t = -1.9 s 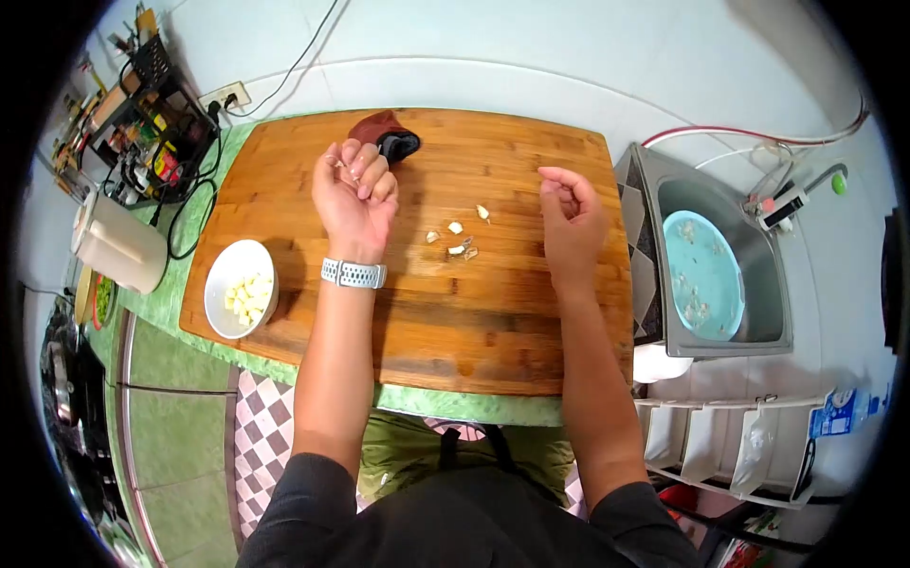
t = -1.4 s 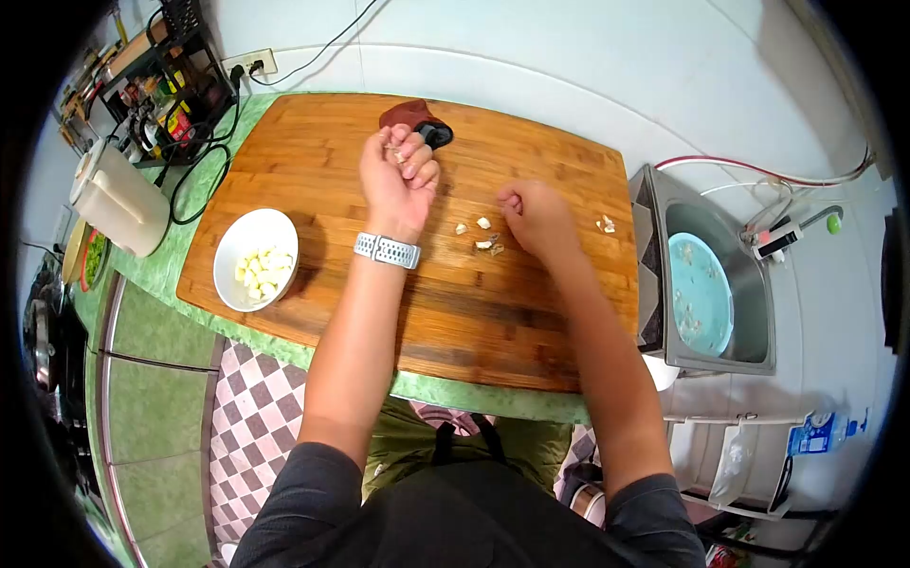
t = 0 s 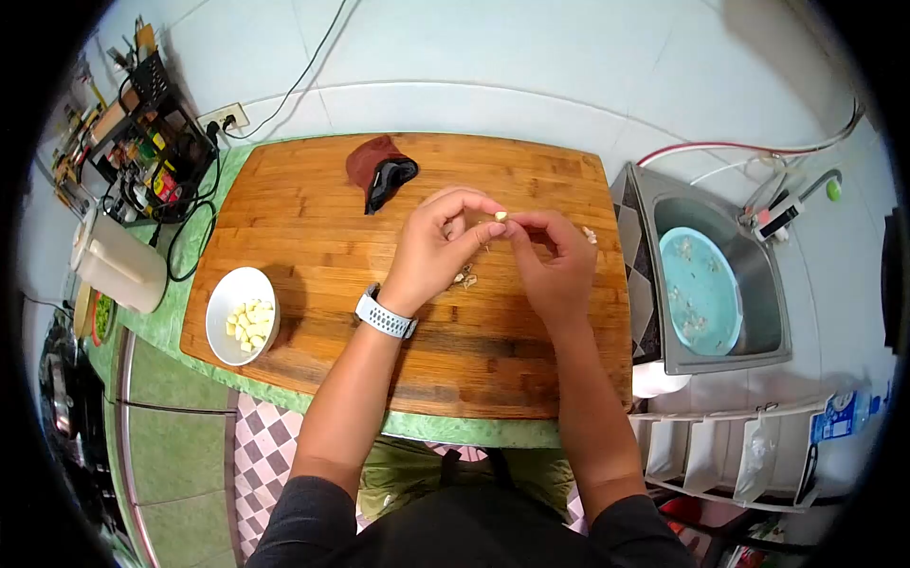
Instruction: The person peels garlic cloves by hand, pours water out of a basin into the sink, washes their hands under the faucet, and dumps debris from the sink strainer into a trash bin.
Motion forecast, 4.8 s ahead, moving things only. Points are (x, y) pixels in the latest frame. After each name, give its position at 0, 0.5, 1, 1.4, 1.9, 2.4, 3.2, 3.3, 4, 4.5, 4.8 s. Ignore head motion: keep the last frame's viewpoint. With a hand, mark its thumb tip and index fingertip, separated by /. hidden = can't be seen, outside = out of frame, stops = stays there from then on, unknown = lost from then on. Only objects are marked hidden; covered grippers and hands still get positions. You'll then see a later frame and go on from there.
left hand: (496, 223)/(494, 212) (506, 227)/(505, 221) (508, 230)/(509, 217) (499, 227)/(504, 210) (504, 229)/(511, 212) (506, 233)/(513, 218) (503, 236)/(510, 221) (503, 238)/(510, 223) (495, 223)/(498, 212) (495, 232)/(499, 219) (497, 232)/(501, 220)
right hand: (512, 227)/(515, 223) (523, 240)/(533, 241) (524, 240)/(536, 235) (531, 226)/(534, 219) (522, 231)/(531, 221) (525, 234)/(534, 227) (526, 238)/(532, 232) (526, 238)/(531, 232) (511, 238)/(515, 229) (514, 243)/(521, 239) (519, 244)/(525, 242)

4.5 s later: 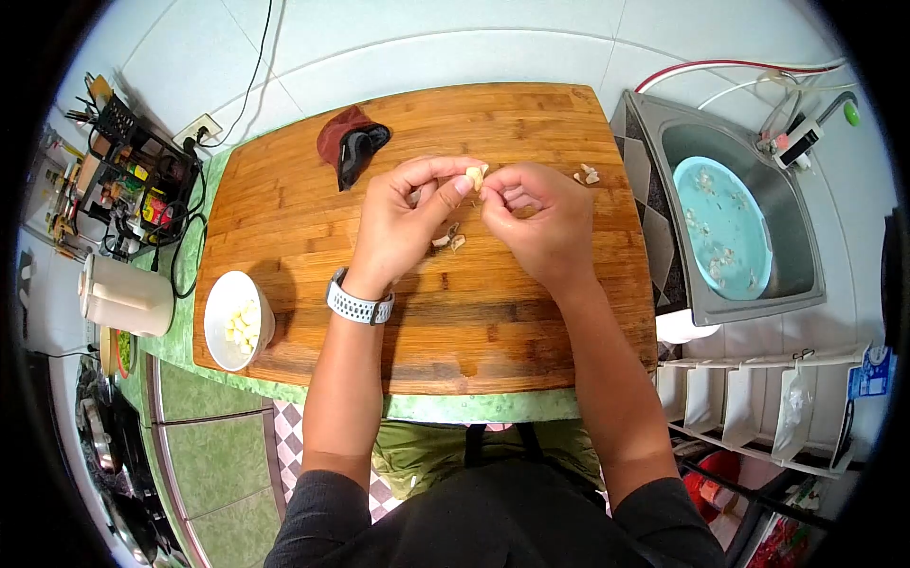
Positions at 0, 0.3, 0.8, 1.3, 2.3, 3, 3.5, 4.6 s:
slender garlic clove: (475, 176) (476, 177) (471, 175) (477, 180) (480, 176) (455, 166) (309, 172) hidden
left hand: (465, 185)/(470, 169) (467, 185)/(472, 170) (465, 179)/(472, 165) (470, 184)/(477, 167) (471, 183)/(476, 164) (450, 169)/(460, 153) (304, 175)/(317, 152) (245, 221)/(273, 232)
right hand: (489, 195)/(496, 188) (496, 195)/(500, 191) (491, 182)/(493, 177) (492, 183)/(490, 177) (491, 178)/(489, 176) (529, 150)/(530, 147) (734, 149)/(736, 143) (642, 176)/(634, 157)

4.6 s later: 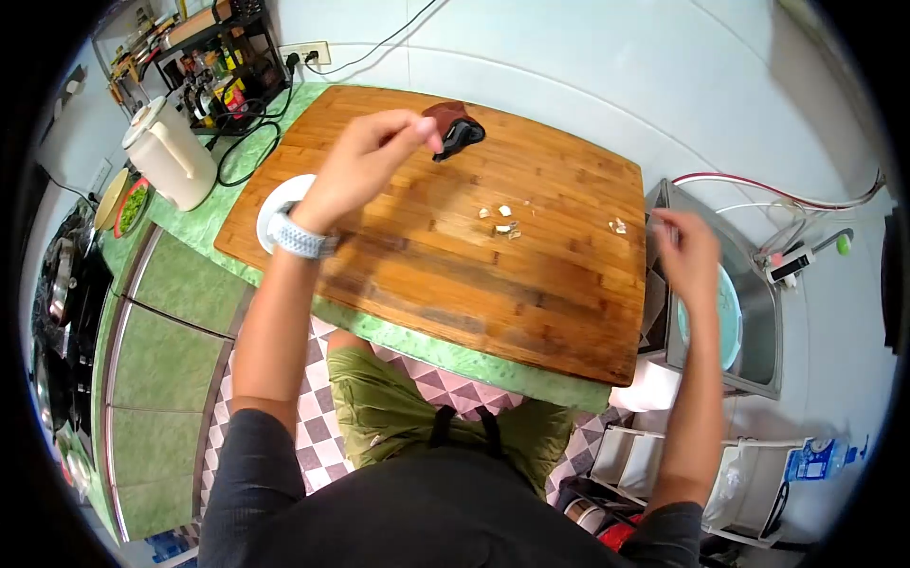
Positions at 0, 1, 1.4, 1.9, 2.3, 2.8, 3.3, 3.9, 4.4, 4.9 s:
small garlic clove: (483, 213) (496, 196) (535, 184) (526, 189) (520, 188) (519, 192) (521, 193) stops
left hand: (432, 127)/(429, 149) (461, 118)/(456, 148) (512, 155)/(529, 151) (532, 196)/(539, 180) (524, 193)/(520, 181) (523, 202)/(515, 188) (523, 201)/(518, 189) (525, 200)/(529, 187) (525, 201)/(532, 185) (527, 200)/(534, 180)
right hand: (664, 229)/(662, 215) (496, 203)/(497, 192) (542, 186)/(534, 173) (543, 189)/(533, 182) (540, 199)/(550, 192) (541, 204)/(550, 201) (544, 205)/(554, 205) (559, 196)/(567, 193) (545, 198)/(551, 193) (547, 200)/(554, 196)

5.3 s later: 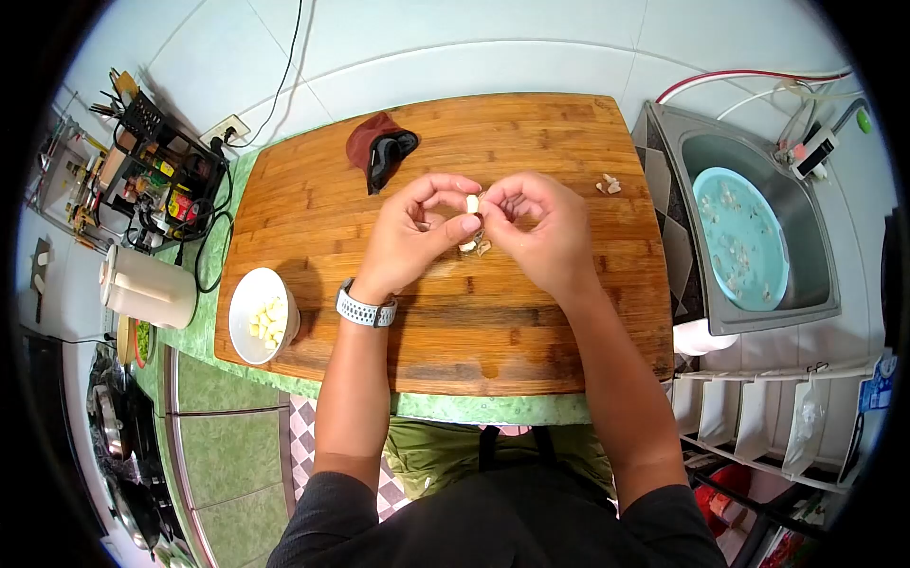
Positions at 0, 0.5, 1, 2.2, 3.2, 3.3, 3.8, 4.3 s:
small garlic clove: (472, 204) (464, 200) (465, 197) (438, 181) hidden hidden hidden hidden
left hand: (474, 221)/(474, 191) (459, 210)/(459, 184) (461, 206)/(462, 186) (440, 191)/(443, 169) (261, 262)/(261, 286) (318, 237)/(313, 262) (377, 148)/(402, 165) (371, 173)/(380, 200)
right hand: (486, 209)/(493, 200) (492, 204)/(492, 201) (493, 199)/(500, 189) (512, 177)/(524, 157) (760, 196)/(762, 195) (764, 222)/(766, 222) (767, 259)/(763, 238) (680, 181)/(672, 158)

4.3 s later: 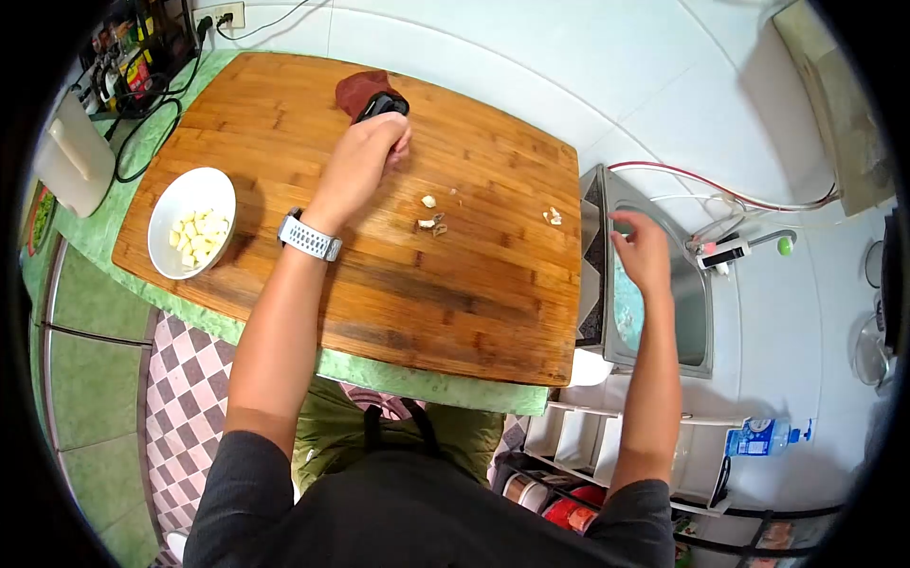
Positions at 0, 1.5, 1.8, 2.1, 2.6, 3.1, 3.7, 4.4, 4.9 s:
plump garlic clove: (428, 202) (428, 202) (428, 202) (428, 202) (449, 180) (469, 180) (460, 186) (458, 194) (455, 185)
left hand: (400, 121)/(394, 148) (394, 112)/(383, 143) (390, 112)/(390, 139) (390, 114)/(408, 130) (414, 138)/(424, 139) (462, 194)/(468, 176) (461, 197)/(456, 177) (466, 197)/(467, 184) (464, 200)/(463, 182)
right hand: (616, 234)/(616, 216) (568, 222)/(563, 211) (550, 213)/(544, 199) (470, 197)/(473, 185) (441, 190)/(440, 183) (475, 183)/(467, 171) (482, 194)/(479, 188) (479, 201)/(474, 199) (487, 193)/(485, 191)

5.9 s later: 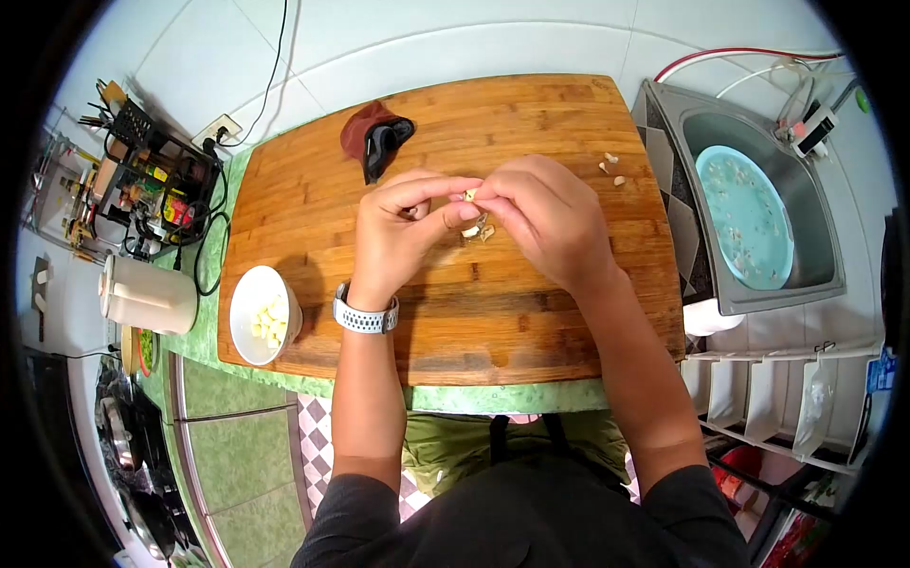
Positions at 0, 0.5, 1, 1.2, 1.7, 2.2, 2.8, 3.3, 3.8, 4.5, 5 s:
plump garlic clove: (471, 195) (466, 190) (461, 189) (463, 191) (469, 197) (440, 198) (406, 199) (415, 200) stops
small brownish garlic clove: (488, 231) (488, 231) (488, 231) (488, 231) (488, 231) (488, 231) (487, 191) (476, 188) stops
left hand: (472, 212)/(471, 182) (467, 201)/(464, 178) (463, 207)/(454, 184) (462, 204)/(451, 182) (471, 206)/(457, 192) (389, 160)/(397, 166) (455, 200)/(448, 178) (470, 201)/(465, 186) (465, 205)/(465, 192) (466, 201)/(457, 178) (467, 199)/(457, 179)
right hand: (487, 199)/(494, 190) (487, 197)/(493, 192) (483, 197)/(482, 187) (484, 196)/(476, 189) (487, 203)/(483, 198) (495, 219)/(477, 196) (485, 192)/(478, 179) (485, 196)/(484, 189) (492, 197)/(494, 187) (485, 199)/(483, 188) (489, 194)/(487, 185)

